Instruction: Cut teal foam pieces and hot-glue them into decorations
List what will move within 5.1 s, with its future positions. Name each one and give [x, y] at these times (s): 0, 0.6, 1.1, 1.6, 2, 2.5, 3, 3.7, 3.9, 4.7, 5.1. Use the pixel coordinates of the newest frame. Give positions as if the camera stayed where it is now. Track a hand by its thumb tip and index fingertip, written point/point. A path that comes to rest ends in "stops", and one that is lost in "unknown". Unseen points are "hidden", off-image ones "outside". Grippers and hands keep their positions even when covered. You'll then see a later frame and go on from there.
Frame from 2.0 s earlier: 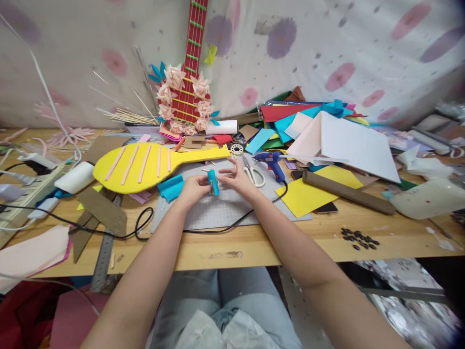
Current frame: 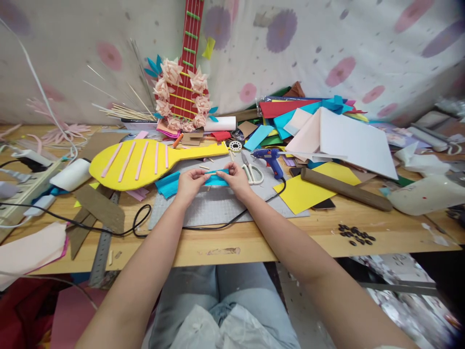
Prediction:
small teal foam piece: [215, 179] [217, 180] [219, 181] [220, 193] [221, 193] [217, 177] [202, 171] [212, 173] [207, 174] stops
blue hot glue gun: [270, 157] [270, 157] [270, 157] [270, 157] [270, 157] [270, 157] [269, 156] [230, 157] [229, 165] [229, 169] [229, 169]
left hand: [214, 175]/[208, 173] [214, 174]/[209, 172] [211, 170]/[210, 172] [217, 185]/[217, 188] [218, 186]/[218, 188] [213, 178]/[212, 177] [207, 175]/[205, 172] [209, 175]/[208, 173] [206, 175]/[205, 173] stops
right hand: [216, 172]/[225, 170] [218, 171]/[222, 167] [218, 174]/[222, 165] [216, 185]/[217, 175] [216, 185]/[216, 175] [228, 170]/[229, 160] [263, 161]/[271, 160] [223, 162]/[220, 162] [226, 170]/[226, 173] [225, 177]/[234, 185] [225, 177]/[234, 184]

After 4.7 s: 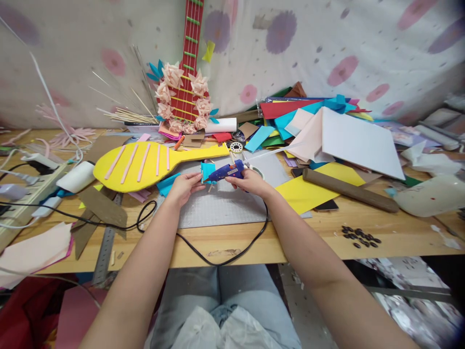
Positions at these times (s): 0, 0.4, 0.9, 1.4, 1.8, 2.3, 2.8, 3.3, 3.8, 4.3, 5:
small teal foam piece: [208, 173] [209, 174] [211, 177] [211, 177] [211, 175] [202, 167] [200, 168] stops
blue hot glue gun: [229, 171] [229, 170] [231, 169] [232, 168] [231, 172] [260, 157] [271, 163] stops
yellow foam sheet: [317, 190] [317, 190] [317, 190] [317, 190] [317, 190] [317, 190] [317, 190] [320, 195] [330, 199] [338, 195] [338, 195]
brown roll: [347, 190] [347, 190] [347, 190] [347, 190] [347, 190] [347, 190] [347, 190] [374, 195] [375, 197] [379, 200] [379, 200]
black smartphone: [296, 173] [296, 173] [296, 173] [296, 173] [296, 173] [296, 173] [296, 173] [301, 173] [301, 175] [307, 171] [302, 175]
right hand: [225, 179]/[234, 186] [225, 178]/[235, 186] [227, 174]/[237, 184] [228, 173]/[238, 183] [229, 178]/[238, 186] [255, 167]/[263, 162] [303, 177]/[299, 169] [306, 184]/[305, 176] [313, 181]/[305, 175] [315, 179]/[311, 167] [301, 178]/[301, 174]

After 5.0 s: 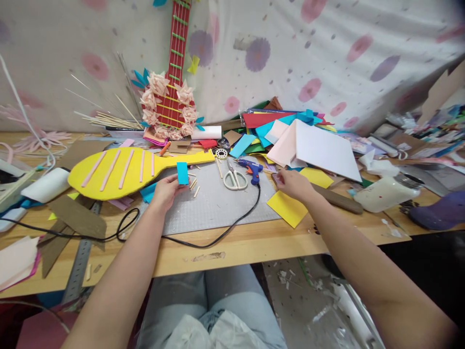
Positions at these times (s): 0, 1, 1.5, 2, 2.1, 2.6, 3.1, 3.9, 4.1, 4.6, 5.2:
small teal foam piece: [183, 174] [190, 178] [198, 180] [200, 181] [200, 181] [199, 181] [199, 181] [192, 173] [192, 173] [194, 176] [193, 177]
left hand: [187, 180]/[187, 178] [194, 181]/[193, 178] [195, 182]/[193, 178] [199, 183]/[197, 180] [198, 183]/[196, 180] [199, 182]/[195, 179] [198, 183]/[194, 181] [192, 178]/[190, 176] [194, 179]/[191, 177] [193, 179]/[192, 179] [195, 178]/[195, 179]
right hand: [280, 183]/[279, 179] [199, 167]/[209, 159] [200, 174]/[203, 167] [201, 175]/[205, 167] [200, 175]/[204, 167] [200, 174]/[204, 167] [199, 173]/[204, 167] [191, 187]/[197, 176] [192, 187]/[199, 177] [193, 183]/[200, 176] [194, 181]/[200, 175]

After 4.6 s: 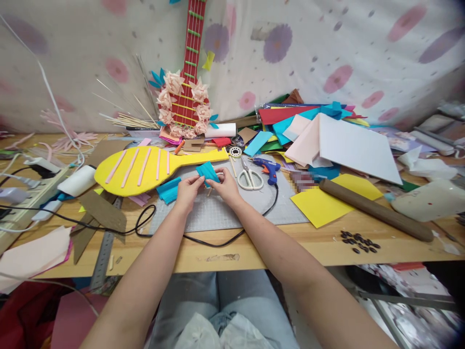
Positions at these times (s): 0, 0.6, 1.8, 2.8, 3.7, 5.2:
small teal foam piece: [208, 174] [207, 174] [204, 172] [203, 174] [205, 171] [217, 182]
left hand: [207, 177]/[205, 176] [209, 176]/[208, 177] [205, 174]/[201, 174] [204, 174]/[201, 174] [209, 177]/[205, 176] [215, 184]/[214, 183]

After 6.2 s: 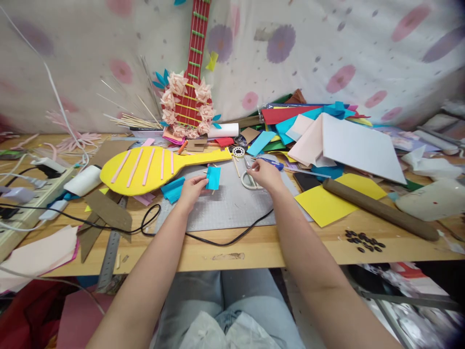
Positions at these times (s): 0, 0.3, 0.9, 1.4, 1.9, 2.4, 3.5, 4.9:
white-handled scissors: [248, 175] [247, 174] [243, 181] [240, 181] [242, 182] [241, 182] [238, 183] [243, 167]
right hand: [246, 171]/[250, 169] [248, 179]/[257, 177] [240, 190]/[242, 189] [237, 190]/[244, 191] [240, 189]/[247, 191] [237, 191]/[243, 191] [232, 190]/[233, 189] [246, 175]/[251, 171]

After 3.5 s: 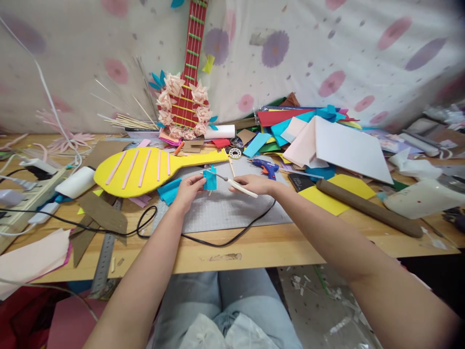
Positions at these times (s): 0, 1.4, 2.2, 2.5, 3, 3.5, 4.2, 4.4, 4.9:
small teal foam piece: [210, 180] [209, 180] [216, 188] [215, 189] [215, 187] stops
white-handled scissors: [235, 184] [240, 169] [247, 175] stops
left hand: [209, 179]/[207, 177] [209, 179]/[206, 176] [214, 183]/[215, 180] [214, 185]/[215, 182] [215, 183]/[214, 181] [216, 184]/[217, 181] [215, 183]/[215, 178] stops
right hand: [229, 191]/[230, 190] [242, 176]/[248, 173] [210, 180]/[212, 172] [214, 182]/[210, 178] [215, 181]/[210, 170] [211, 179]/[216, 181] stops

